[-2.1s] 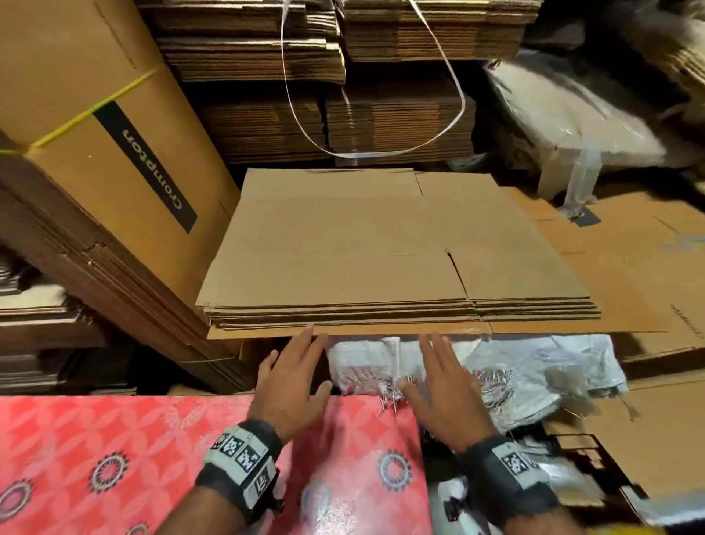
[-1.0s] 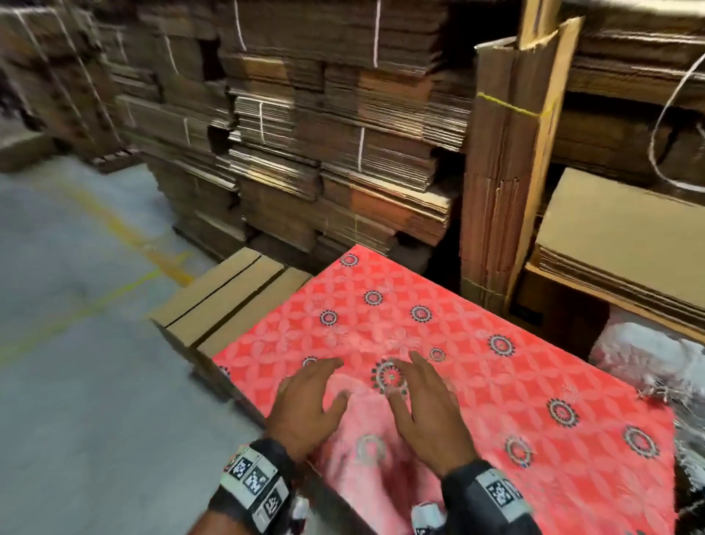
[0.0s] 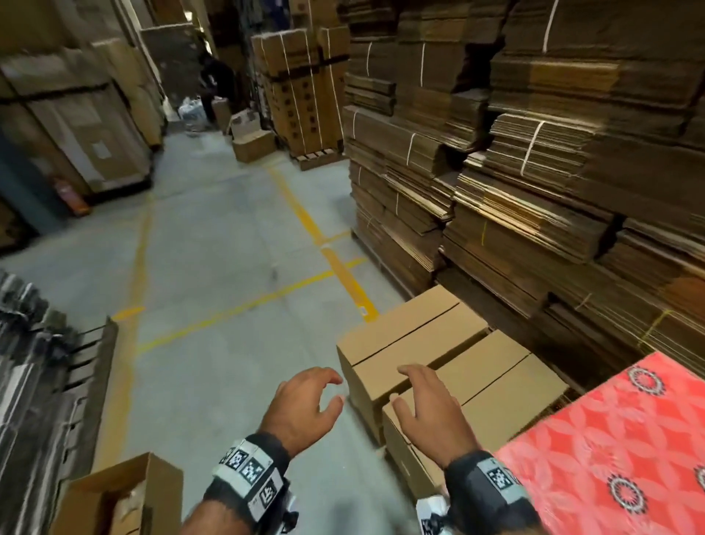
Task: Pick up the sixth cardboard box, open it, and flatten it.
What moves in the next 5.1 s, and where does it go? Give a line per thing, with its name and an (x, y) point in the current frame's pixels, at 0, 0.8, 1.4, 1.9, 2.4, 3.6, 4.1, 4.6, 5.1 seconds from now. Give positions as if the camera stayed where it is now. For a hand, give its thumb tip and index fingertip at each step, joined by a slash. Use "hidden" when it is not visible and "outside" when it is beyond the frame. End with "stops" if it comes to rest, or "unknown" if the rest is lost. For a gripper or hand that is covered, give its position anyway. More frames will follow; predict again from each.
brown cardboard box: (408, 344) (408, 326) (410, 320) (414, 287) (601, 407) outside outside outside outside
left hand: (342, 395)/(342, 382) (351, 333)/(354, 323) (371, 307)/(372, 302) (366, 277)/(364, 266) (466, 407)/(465, 359) outside outside outside outside
right hand: (394, 393)/(396, 368) (377, 358)/(390, 366) (391, 335)/(413, 351) (406, 309)/(440, 320) outside unknown

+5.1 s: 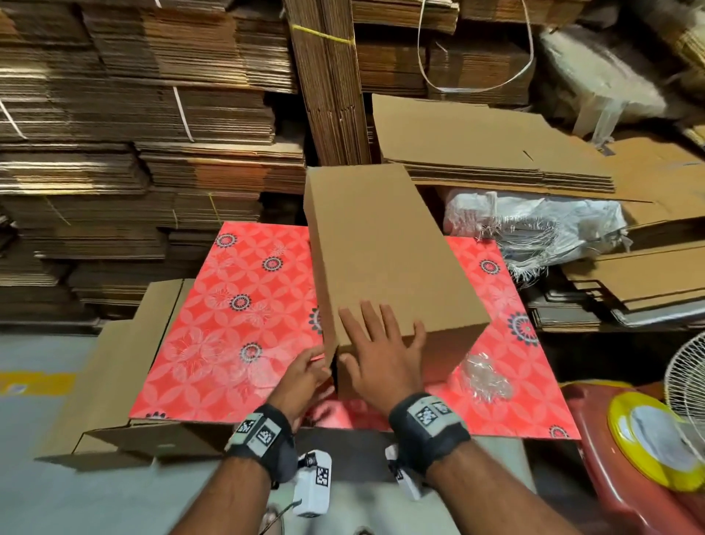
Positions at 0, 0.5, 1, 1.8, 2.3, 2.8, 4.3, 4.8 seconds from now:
brown cardboard box: (386, 274) (379, 274) (378, 271) (337, 269) (334, 268) (326, 257) (322, 262) (321, 264)
strip of clear packing tape: hidden hidden hidden (339, 249) (339, 249) (339, 249) (339, 269) (345, 281)
left hand: (325, 380)/(334, 354) (323, 351)/(310, 330) (337, 360)/(325, 327) (322, 369)/(313, 375) (302, 342)/(300, 320) (309, 328)/(293, 317) (301, 337)/(288, 312) (307, 328)/(286, 312)
right hand: (344, 354)/(345, 306) (434, 338)/(482, 313) (412, 372)/(432, 346) (356, 378)/(334, 325) (361, 350)/(343, 316) (355, 335)/(338, 309) (326, 335)/(324, 325) (367, 288)/(357, 281)

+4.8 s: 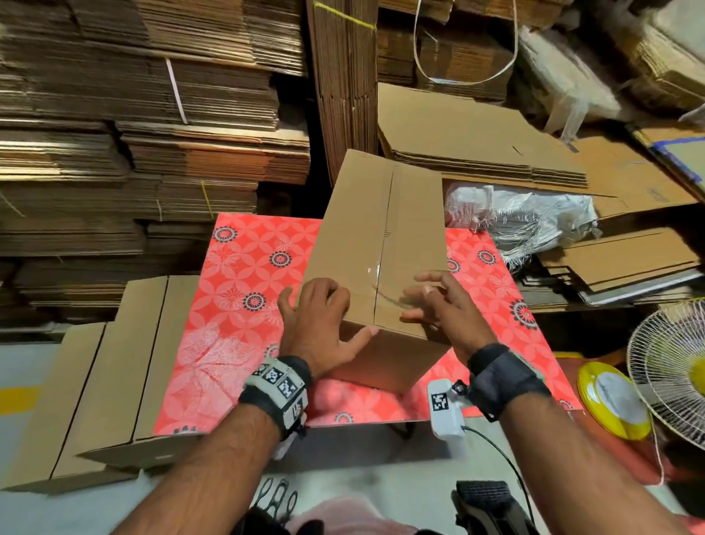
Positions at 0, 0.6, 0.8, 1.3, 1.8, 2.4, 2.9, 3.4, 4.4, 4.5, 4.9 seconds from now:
brown cardboard box: (380, 265) (388, 263) (393, 258) (401, 257) (374, 262) (358, 266) (353, 267) (350, 267) (328, 267) stops
strip of clear packing tape: (380, 278) (392, 261) (377, 255) (336, 271) (365, 251) (356, 251) (427, 250) (365, 254) (404, 258) stops
left hand: (372, 330)/(344, 315) (377, 310)/(353, 319) (405, 313)/(369, 292) (387, 342)/(344, 282) (350, 292)/(307, 243) (356, 277)/(319, 253) (341, 271)/(317, 244) (350, 279)/(321, 252) (389, 284)/(370, 258) stops
right hand: (426, 287)/(417, 281) (425, 254)/(429, 238) (396, 246)/(395, 242) (356, 265)/(358, 263) (395, 231)/(388, 230) (370, 236)/(370, 240) (458, 236)/(455, 230) (372, 245)/(380, 237) (424, 247)/(414, 242) (425, 246)/(420, 250) (391, 247)/(418, 255)

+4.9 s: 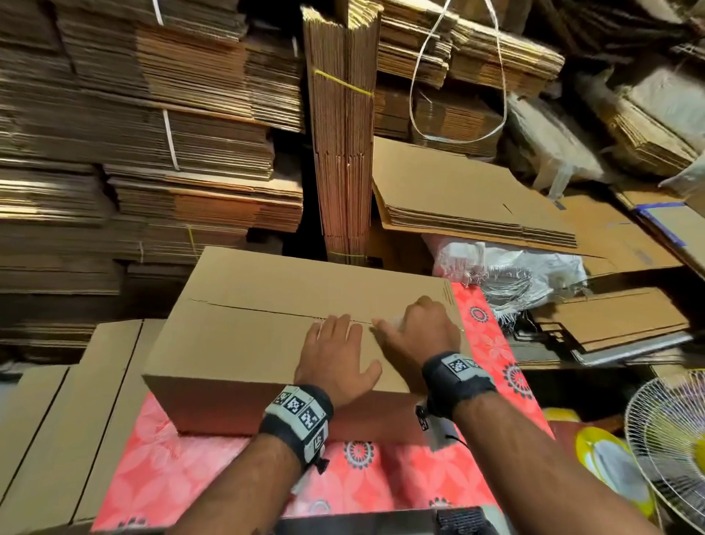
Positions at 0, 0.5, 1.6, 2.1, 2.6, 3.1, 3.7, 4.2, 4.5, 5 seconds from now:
brown cardboard box: (308, 340) (321, 342) (352, 346) (363, 344) (368, 335) (389, 324) (400, 320) (399, 322) (393, 326) (391, 330)
strip of clear packing tape: (399, 324) (482, 317) (473, 326) (462, 329) (480, 324) (527, 380) (482, 427) (484, 421) hidden hidden
left hand: (375, 362)/(355, 330) (381, 356)/(357, 327) (445, 362)/(413, 329) (455, 366)/(421, 327) (495, 380)/(457, 326) (510, 364)/(464, 322) (510, 364)/(465, 321) (514, 363)/(467, 321) (516, 364)/(467, 320) (444, 373)/(408, 307)
right hand: (380, 318)/(409, 325) (485, 318)/(489, 308) (484, 330)/(476, 327) (466, 335)/(463, 338) (475, 327)/(473, 328) (526, 380)/(521, 371) (479, 460)/(489, 418) (484, 431)/(486, 407) (493, 409)/(495, 376) (456, 325)/(453, 296)

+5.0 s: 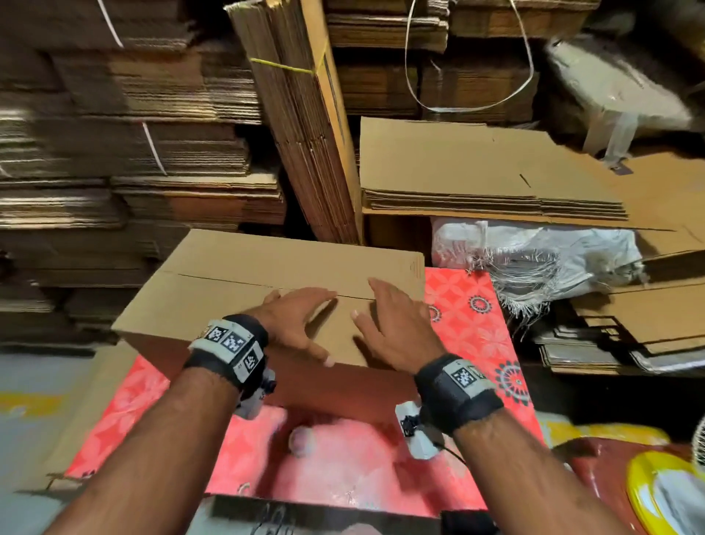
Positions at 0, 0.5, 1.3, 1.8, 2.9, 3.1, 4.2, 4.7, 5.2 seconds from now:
brown cardboard box: (286, 314) (281, 317) (253, 322) (265, 312) (297, 294) (296, 297) (286, 291) (255, 279) (236, 282)
left hand: (334, 361)/(333, 292) (254, 351)/(269, 263) (233, 408)/(241, 336) (251, 371)/(268, 321) (247, 349)/(265, 325) (249, 351)/(260, 326) (234, 305)/(234, 296) (157, 240)/(158, 217) (104, 368)/(157, 275)
right hand: (357, 310)/(371, 278) (314, 297)/(333, 278) (267, 380)/(303, 322) (289, 288)/(301, 258) (325, 253)/(338, 201) (359, 251)/(338, 211) (432, 282)/(450, 247) (333, 316)/(394, 286) (308, 430)/(353, 306)

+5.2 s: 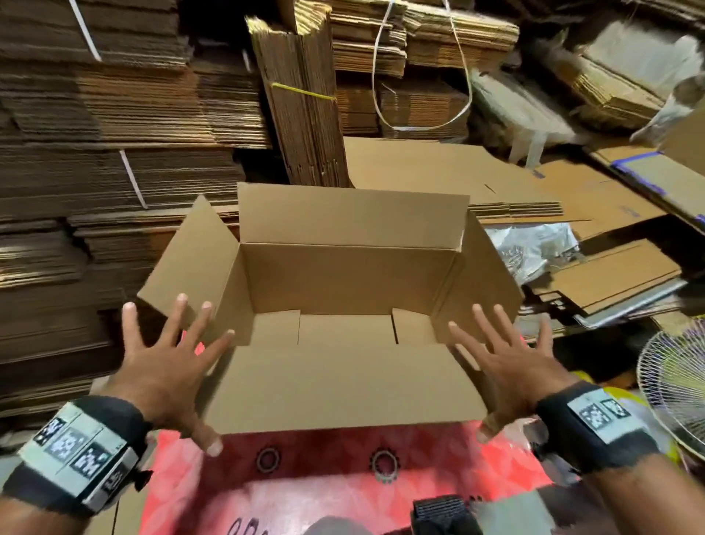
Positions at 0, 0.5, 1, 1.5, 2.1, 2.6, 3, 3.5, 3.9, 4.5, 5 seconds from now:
brown cardboard box: (344, 320) (361, 305) (376, 312) (386, 339) (370, 323) (363, 311) (356, 306) (358, 318) (376, 310) (362, 306) (357, 319)
left hand: (230, 451)/(232, 328) (241, 352)/(223, 297) (259, 318)/(177, 293) (281, 295)/(216, 252) (344, 379)/(302, 323) (347, 442)/(341, 344) (329, 438)/(345, 343) (335, 450)/(347, 345) (353, 379)/(339, 360) (354, 351)/(359, 293) (349, 346)/(357, 299)
right hand: (475, 447)/(455, 322) (496, 359)/(526, 270) (477, 311)/(527, 278) (458, 302)/(502, 237) (423, 370)/(428, 311) (409, 340)/(421, 299) (408, 339)/(422, 300) (409, 363)/(410, 310) (412, 372)/(399, 351) (385, 315)/(391, 270) (458, 367)/(457, 315)

